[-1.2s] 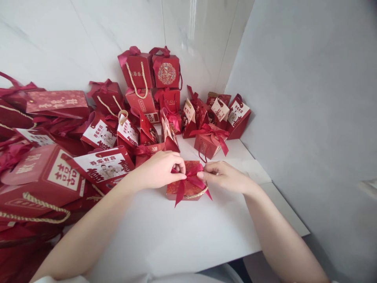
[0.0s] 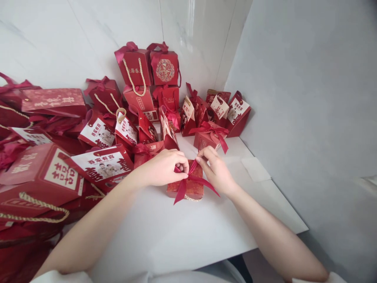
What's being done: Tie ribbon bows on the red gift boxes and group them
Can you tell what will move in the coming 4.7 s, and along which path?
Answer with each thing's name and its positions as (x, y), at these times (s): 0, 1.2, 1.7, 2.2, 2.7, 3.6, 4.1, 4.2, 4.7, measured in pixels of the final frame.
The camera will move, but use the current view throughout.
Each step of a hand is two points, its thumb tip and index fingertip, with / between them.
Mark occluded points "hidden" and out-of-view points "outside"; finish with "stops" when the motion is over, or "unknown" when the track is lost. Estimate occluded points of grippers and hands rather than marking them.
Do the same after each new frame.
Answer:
orange-red patterned gift box with gold rope handle: (186, 182) (185, 185) (187, 187) (188, 181) (192, 178) (193, 176) (188, 178) (188, 179) (189, 176)
left hand: (187, 176)/(185, 177) (176, 168)/(165, 173) (178, 172)/(167, 176) (178, 165)/(170, 170) (179, 166)/(170, 170) (184, 166)/(185, 160) (190, 171)/(190, 170) stops
right hand: (198, 157)/(200, 163) (202, 156)/(208, 171) (204, 166)/(213, 171) (203, 169)/(211, 179) (205, 164)/(212, 171) (201, 167)/(204, 158) (191, 178)/(190, 180) (195, 183)/(195, 186) (181, 197)/(180, 184)

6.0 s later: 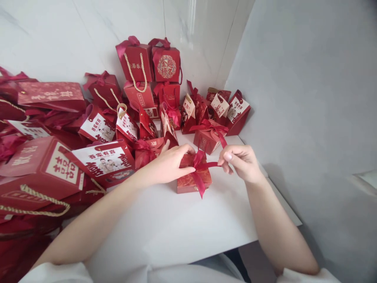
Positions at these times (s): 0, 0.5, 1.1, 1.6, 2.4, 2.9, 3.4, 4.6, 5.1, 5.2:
orange-red patterned gift box with gold rope handle: (193, 174) (191, 172) (195, 141) (194, 138) (192, 140) (192, 142) (190, 146) (191, 141) (194, 144) (198, 149)
left hand: (195, 168)/(195, 157) (190, 185)/(195, 154) (187, 143)/(170, 109) (181, 156)/(176, 140) (178, 155)/(176, 142) (172, 152)/(171, 142) (174, 151)/(181, 143) (183, 152)/(181, 142) (173, 148)/(189, 146) (176, 150)/(187, 149)
right hand: (221, 154)/(219, 166) (219, 161)/(206, 136) (201, 159)/(194, 144) (199, 155)/(199, 137) (200, 149)/(198, 140) (201, 151)/(204, 134) (205, 149)/(205, 140) (209, 146)/(212, 137) (208, 148)/(210, 134) (220, 142)/(212, 137)

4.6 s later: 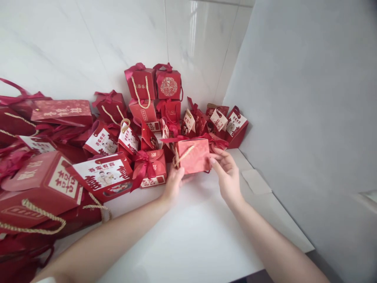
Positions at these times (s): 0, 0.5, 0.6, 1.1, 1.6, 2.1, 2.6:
orange-red patterned gift box with gold rope handle: (193, 156) (195, 158) (199, 163) (196, 177) (196, 177) (201, 205) (192, 224)
left hand: (184, 166)/(182, 156) (174, 162)/(191, 160) (178, 164)/(189, 162) (180, 154)/(182, 147) (211, 167)/(192, 158) (217, 237)/(210, 196) (196, 260)/(203, 192)
right hand: (210, 160)/(213, 151) (209, 163)/(211, 148) (221, 157)/(213, 151) (215, 153)/(215, 172) (224, 148)/(217, 171) (225, 148)/(215, 167) (216, 155)/(212, 171)

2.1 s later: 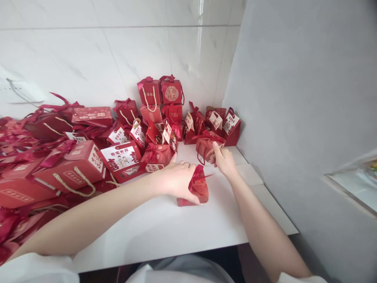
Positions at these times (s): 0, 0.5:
orange-red patterned gift box with gold rope handle: (194, 189) (186, 202)
left hand: (200, 205)/(199, 178) (182, 218)/(194, 176)
right hand: (214, 141)/(208, 159) (207, 147)/(205, 162)

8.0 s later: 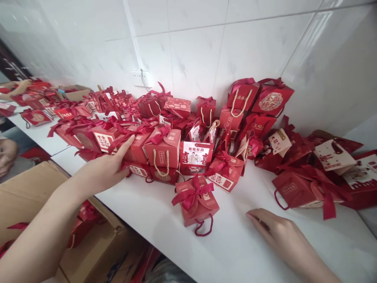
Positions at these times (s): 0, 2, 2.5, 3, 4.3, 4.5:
red gift box with bow and red cord handles: (196, 200) (196, 200) (196, 200) (202, 219) (204, 206) (204, 205)
right hand: (252, 217)/(248, 219) (242, 222)/(241, 223) (223, 225)/(216, 192) (235, 195)/(220, 173) (220, 188)/(219, 189) (221, 189)/(220, 188)

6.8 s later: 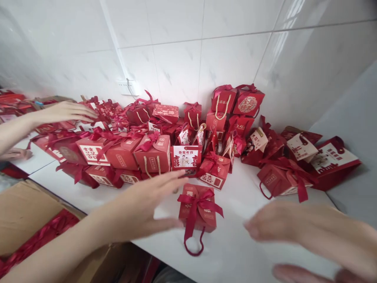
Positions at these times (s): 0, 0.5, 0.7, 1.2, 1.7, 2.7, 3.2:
red gift box with bow and red cord handles: (197, 208) (238, 242) (256, 224) (244, 199) (254, 198) (297, 190) (269, 194)
red gift box with bow and cream label: (214, 170) (214, 170) (214, 170) (214, 170) (222, 167) (236, 179) (236, 179)
red and white gift box with cartoon couple: (186, 160) (186, 160) (186, 160) (186, 160) (186, 160) (186, 160) (194, 152)
left hand: (175, 216)/(183, 173) (231, 253)/(235, 210) (256, 248)/(249, 201) (230, 187)/(229, 169) (221, 181)/(222, 154) (221, 168)/(226, 151) (198, 143)/(188, 142)

